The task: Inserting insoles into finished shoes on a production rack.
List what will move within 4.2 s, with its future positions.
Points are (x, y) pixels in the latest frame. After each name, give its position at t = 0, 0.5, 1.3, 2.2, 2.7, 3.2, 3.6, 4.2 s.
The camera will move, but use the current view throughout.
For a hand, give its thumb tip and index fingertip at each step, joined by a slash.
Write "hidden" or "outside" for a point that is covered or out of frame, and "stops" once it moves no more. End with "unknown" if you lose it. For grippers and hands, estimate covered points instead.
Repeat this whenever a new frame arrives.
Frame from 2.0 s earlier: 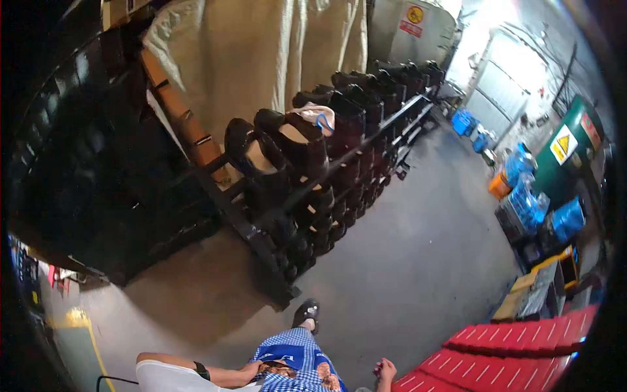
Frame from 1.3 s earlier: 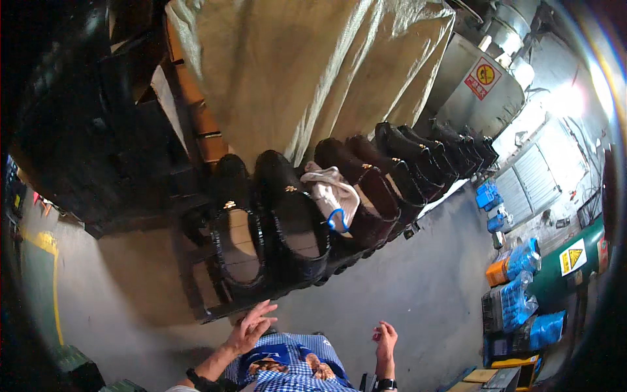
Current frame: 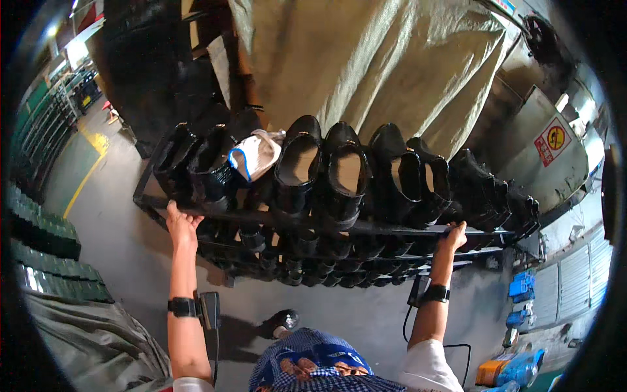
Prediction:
black metal rack of shoes: (328, 216) (332, 214) (348, 238) (324, 231) (325, 229) (366, 263) (381, 271) (383, 277)
left hand: (167, 200)/(181, 199) (165, 209)/(178, 209) (152, 257)/(163, 252) (158, 243)/(175, 238) (148, 263)/(166, 257) (181, 373)/(174, 361) outside outside
right hand: (461, 218)/(453, 220) (461, 209)/(449, 212) (458, 212)/(449, 218) (455, 209)/(448, 207) (453, 207)/(445, 207) (461, 214)/(453, 218) (464, 214)/(458, 220) (466, 216)/(459, 220)

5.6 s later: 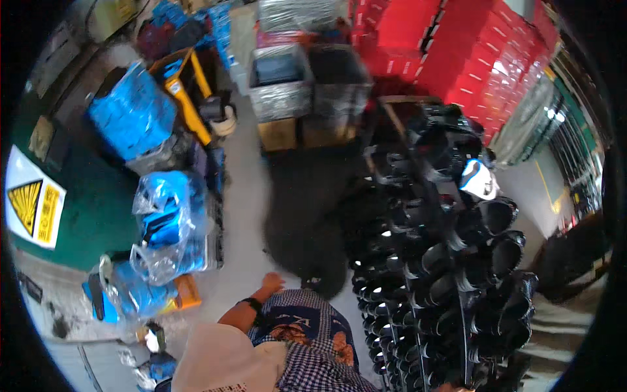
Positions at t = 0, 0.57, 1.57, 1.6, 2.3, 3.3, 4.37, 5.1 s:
left hand: (294, 281)/(296, 280) (243, 306)/(248, 307) (189, 331)/(194, 329) (190, 328)/(195, 327) (193, 305)/(198, 303) (150, 346)/(154, 343) (105, 296)/(102, 298) (111, 291)/(108, 292)
right hand: (470, 382)/(461, 380) (445, 342)/(442, 340) (319, 254)/(322, 255) (315, 251)/(319, 251) (260, 190)/(263, 191) (183, 273)/(187, 273) (116, 280)/(120, 268) (116, 272)/(118, 272)

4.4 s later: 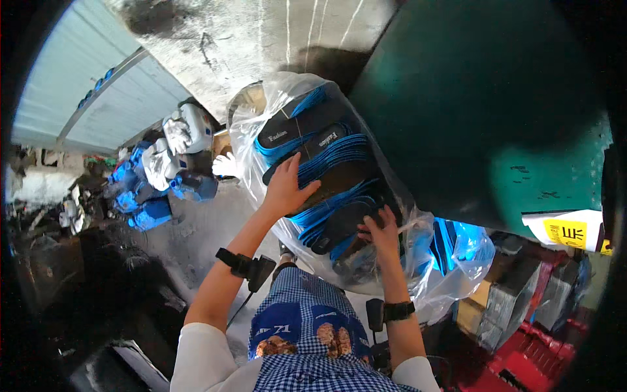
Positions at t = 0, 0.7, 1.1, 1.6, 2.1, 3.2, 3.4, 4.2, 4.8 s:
thick stack of black and blue insoles: (318, 162) (332, 168) (315, 179) (305, 193) (255, 235) (369, 276) (385, 318) outside (423, 391)
thin stack of black and blue insoles: (345, 220) (363, 220) (381, 241) (406, 284) (364, 239) (344, 214) (344, 214) hidden hidden
left hand: (315, 182)/(296, 153) (326, 181)/(311, 154) (315, 176)/(297, 152) (302, 191)/(292, 173) (257, 234)/(250, 218) (358, 286)/(354, 251) (376, 320)/(380, 299) outside outside/(424, 375)
right hand: (368, 218)/(384, 206) (387, 222)/(389, 228) (425, 248)/(425, 251) (447, 298)/(443, 302) (406, 254)/(404, 254) (355, 309)/(392, 301) (371, 344)/(397, 336) outside outside

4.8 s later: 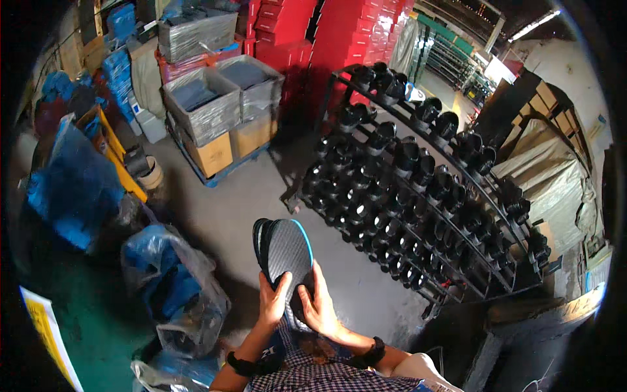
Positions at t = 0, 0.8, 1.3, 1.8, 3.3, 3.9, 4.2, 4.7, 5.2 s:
thick stack of black and blue insoles: (284, 265) (333, 170) (325, 133) (350, 82) (367, 64) (354, 86) (356, 88) (352, 85) (351, 85)
black and blue insole: hidden (360, 181) (382, 113) (391, 66) (385, 29) (365, 67) (367, 79) (376, 96) (374, 101)
left hand: (287, 275)/(265, 268) (328, 168)/(332, 171) (317, 132)/(312, 130) (334, 79)/(351, 75) (355, 66)/(369, 60) (344, 90)/(355, 83) (347, 92)/(357, 85) (344, 89)/(353, 83) (345, 89)/(351, 83)
right hand: (299, 288)/(313, 263) (354, 180)/(359, 159) (380, 138)/(390, 117) (390, 78)/(394, 74) (388, 35)/(389, 35) (369, 73)/(374, 77) (363, 75)/(368, 80) (373, 88)/(377, 92) (372, 91)/(374, 96)

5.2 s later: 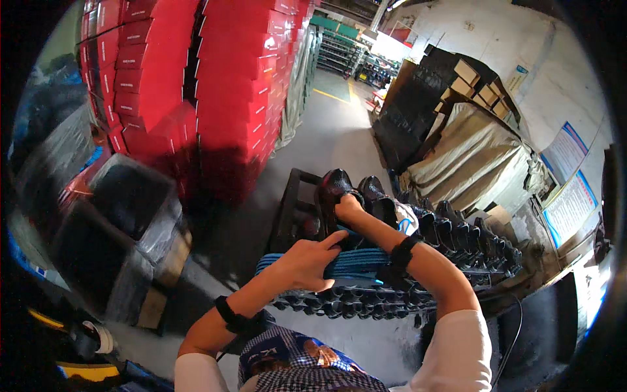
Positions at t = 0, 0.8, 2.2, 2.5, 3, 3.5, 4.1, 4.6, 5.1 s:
thick stack of black and blue insoles: (338, 267) (345, 260) (308, 240) (343, 251) (414, 293) (421, 275) stops
black and blue insole: (345, 227) (343, 215) hidden hidden (349, 216) stops
black and blue insole: hidden hidden (373, 231) (446, 232) (462, 243) (431, 237) (417, 243) (426, 238) (423, 240)
left hand: (334, 281)/(334, 259) (333, 277)/(334, 254) (319, 254)/(301, 236) (345, 278)/(333, 248) (403, 304)/(416, 282) (415, 285)/(426, 262) stops
right hand: (334, 206)/(335, 209) (334, 232)/(340, 225) (380, 245)/(384, 224) (448, 234)/(452, 213) (459, 246)/(457, 245) (426, 228)/(425, 230) (409, 224)/(409, 227) (424, 231)/(425, 234) (422, 235)/(418, 240)

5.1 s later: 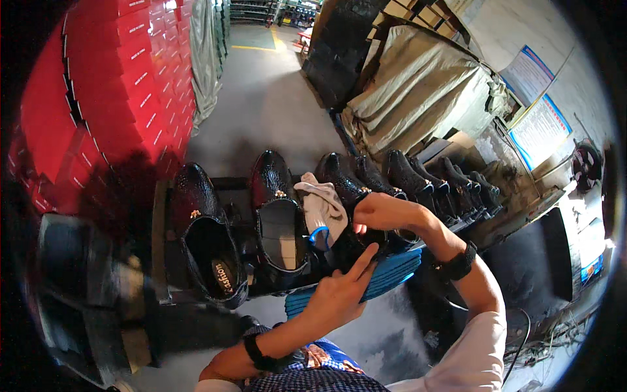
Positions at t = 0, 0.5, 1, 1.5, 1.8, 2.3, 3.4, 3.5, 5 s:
thick stack of black and blue insoles: (367, 281) (366, 285) (368, 286) (432, 277) (433, 278) (432, 272) (413, 261) (415, 259) (464, 251)
black and blue insole: hidden hidden hidden hidden (470, 272) (479, 256) (411, 214) (412, 214) (434, 212)
left hand: (359, 300)/(371, 266) (356, 299)/(371, 268) (354, 304)/(367, 271) (438, 283)/(420, 268) (437, 282)/(423, 273) (437, 279)/(423, 264) (419, 269)/(422, 250) (418, 268)/(421, 248) (467, 250)/(459, 247)
right hand: (360, 222)/(357, 228) (351, 221)/(352, 218) (437, 194)/(412, 193) (438, 296)/(467, 266) (470, 276)/(474, 263) (483, 265)/(469, 241) (399, 206)/(400, 209) (399, 205)/(400, 208) (487, 245)/(487, 232)

